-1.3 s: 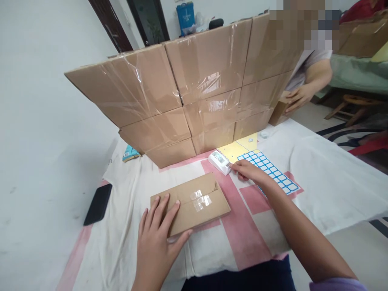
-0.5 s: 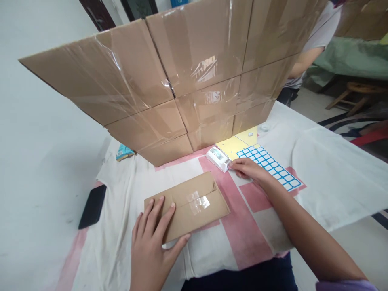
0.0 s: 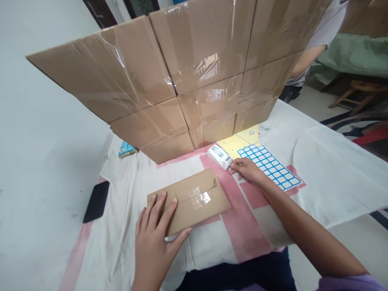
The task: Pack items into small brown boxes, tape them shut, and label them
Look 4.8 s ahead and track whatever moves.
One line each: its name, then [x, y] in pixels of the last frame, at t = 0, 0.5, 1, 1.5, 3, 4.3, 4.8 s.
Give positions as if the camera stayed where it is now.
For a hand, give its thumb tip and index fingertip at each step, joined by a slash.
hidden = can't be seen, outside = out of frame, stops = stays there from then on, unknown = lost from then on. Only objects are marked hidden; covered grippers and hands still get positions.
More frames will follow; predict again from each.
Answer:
small brown cardboard box: [189, 202] [190, 202] [172, 215] [175, 209] [187, 204] [199, 202] [189, 210]
sheet of blue-bordered labels: [270, 167] [270, 167] [270, 167] [270, 167] [270, 167] [260, 189] [241, 191]
piece of clear tape: [231, 167] [206, 204] [169, 233] [165, 224] [179, 202] hidden hidden
left hand: [183, 222]/[176, 201] [181, 224]/[176, 201] [159, 233]/[162, 234] [163, 219]/[165, 224] [184, 205]/[179, 185] [206, 220]/[214, 221] [167, 203]/[172, 202]
right hand: [229, 167]/[232, 170] [212, 201]/[218, 212] [187, 218]/[176, 204] [193, 209]/[184, 193] [232, 206]/[223, 178] [255, 160]/[264, 162] [207, 208]/[194, 188]

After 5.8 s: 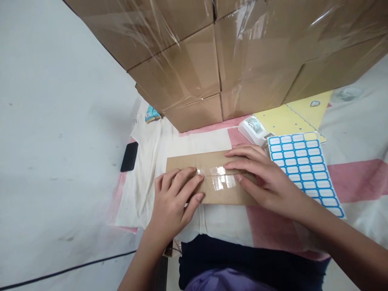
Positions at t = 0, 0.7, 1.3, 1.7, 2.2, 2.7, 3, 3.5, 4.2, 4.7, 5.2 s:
small brown cardboard box: [211, 178] [212, 178] [205, 179] [207, 178] [207, 178] [199, 180] [199, 180] [199, 180] [199, 180] [199, 180] [199, 193]
sheet of blue-bordered labels: [303, 172] [303, 172] [293, 188] [292, 188] [289, 189] [303, 199] [322, 211] [340, 224] [310, 173] [301, 153] [301, 153]
small label sticker: hidden hidden hidden hidden hidden hidden [312, 173] [321, 181] [316, 187] [313, 193] [249, 191]
left hand: [197, 192]/[202, 178] [195, 199]/[207, 179] [193, 204]/[210, 185] [194, 203]/[209, 184] [196, 206]/[208, 184] unknown
right hand: [239, 175]/[223, 170] [241, 172]/[227, 167] [282, 152]/[275, 146] [283, 153]/[273, 145] [282, 155]/[275, 148] [300, 154]/[302, 152] [322, 172]/[325, 168] [331, 183]/[336, 177] [327, 136]/[320, 131] [313, 201]/[319, 208] [254, 192]/[252, 194]

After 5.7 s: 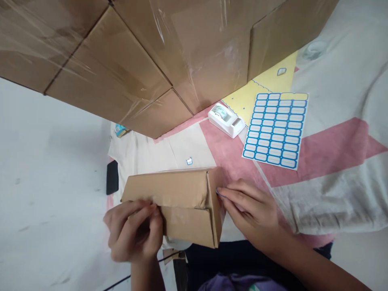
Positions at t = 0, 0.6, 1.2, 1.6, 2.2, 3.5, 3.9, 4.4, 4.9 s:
small brown cardboard box: [176, 206] [177, 204] [172, 208] [166, 206] [159, 207] [147, 219] [214, 239] outside hidden
left hand: [154, 206]/[153, 210] [159, 199]/[159, 204] [158, 207]/[159, 212] [156, 212]/[158, 215] [149, 204]/[152, 204] [165, 234]/[162, 217] [171, 250]/[177, 250] unknown
right hand: [225, 193]/[216, 195] [233, 217]/[217, 195] [203, 242]/[186, 200] [201, 232]/[185, 194] [197, 231]/[184, 190] [199, 230]/[181, 194] [289, 279]/[297, 238] outside [203, 96]/[192, 73]

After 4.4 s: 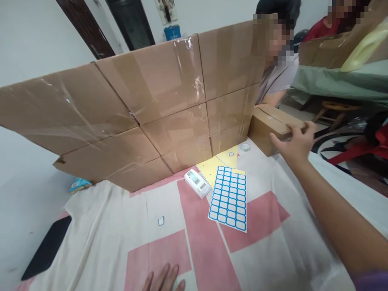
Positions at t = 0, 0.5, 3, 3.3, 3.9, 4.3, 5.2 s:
small brown cardboard box: [276, 131] [235, 132] hidden hidden hidden hidden hidden
small brown cardboard box: [70, 167] [70, 167] [70, 167] [166, 225] [162, 229] [160, 238] [168, 231]
printed pouch with yellow zipper: hidden hidden [83, 254] hidden outside outside outside
right hand: [272, 136]/[287, 126] [179, 171]/[174, 159] outside [170, 279]/[157, 279] [174, 269]/[164, 261] [171, 268]/[169, 253] [201, 207]/[194, 202]

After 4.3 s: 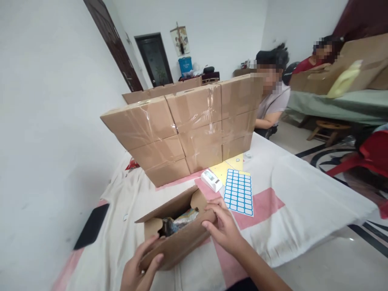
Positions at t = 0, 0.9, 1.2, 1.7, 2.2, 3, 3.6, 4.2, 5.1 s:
small brown cardboard box: [178, 229] [183, 224] [183, 224] [182, 224] [181, 227] [182, 226] [182, 218] [181, 225] [182, 224]
sheet of blue-bordered labels: [239, 192] [239, 192] [239, 192] [239, 192] [239, 192] [239, 192] [239, 192] [255, 213] [248, 189]
piece of clear tape: hidden hidden hidden hidden hidden [220, 187] [184, 229] [162, 240] [148, 241]
left hand: [159, 252]/[158, 237] [176, 245]/[172, 219] [175, 245]/[171, 220] [175, 245]/[171, 220] [174, 245]/[171, 220] [176, 244]/[170, 220] [179, 229]/[177, 219] [157, 238]/[157, 242] [142, 239]/[142, 243]
right hand: [205, 221]/[203, 212] [221, 188]/[215, 186] [215, 178]/[218, 178] [214, 178]/[215, 179] [216, 180]/[219, 181] [218, 186]/[222, 187] [194, 228]/[195, 240] [254, 208]/[261, 195] [220, 179]/[216, 170]

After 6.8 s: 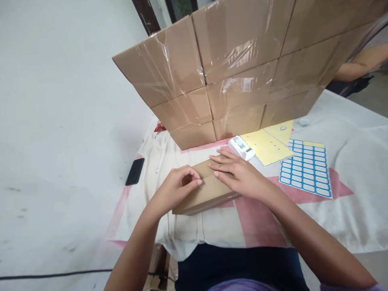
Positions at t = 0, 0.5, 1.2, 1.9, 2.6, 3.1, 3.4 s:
small brown cardboard box: [206, 188] [207, 186] [203, 189] [218, 188] [209, 188] stops
sheet of blue-bordered labels: [306, 167] [306, 167] [306, 167] [301, 168] [304, 196] [288, 193] [290, 197]
piece of clear tape: [201, 180] [202, 179] [199, 177] [201, 181] [204, 188] stops
left hand: [202, 180]/[199, 184] [203, 178]/[199, 175] [205, 181]/[199, 166] [228, 195]/[231, 171] [305, 174]/[285, 157] [287, 169]/[275, 154] [286, 168]/[283, 157]
right hand: [215, 173]/[208, 166] [216, 173]/[208, 167] [215, 173]/[206, 169] [308, 147]/[312, 145] [320, 166]/[306, 153] [293, 164]/[289, 170] [295, 164]/[293, 174]

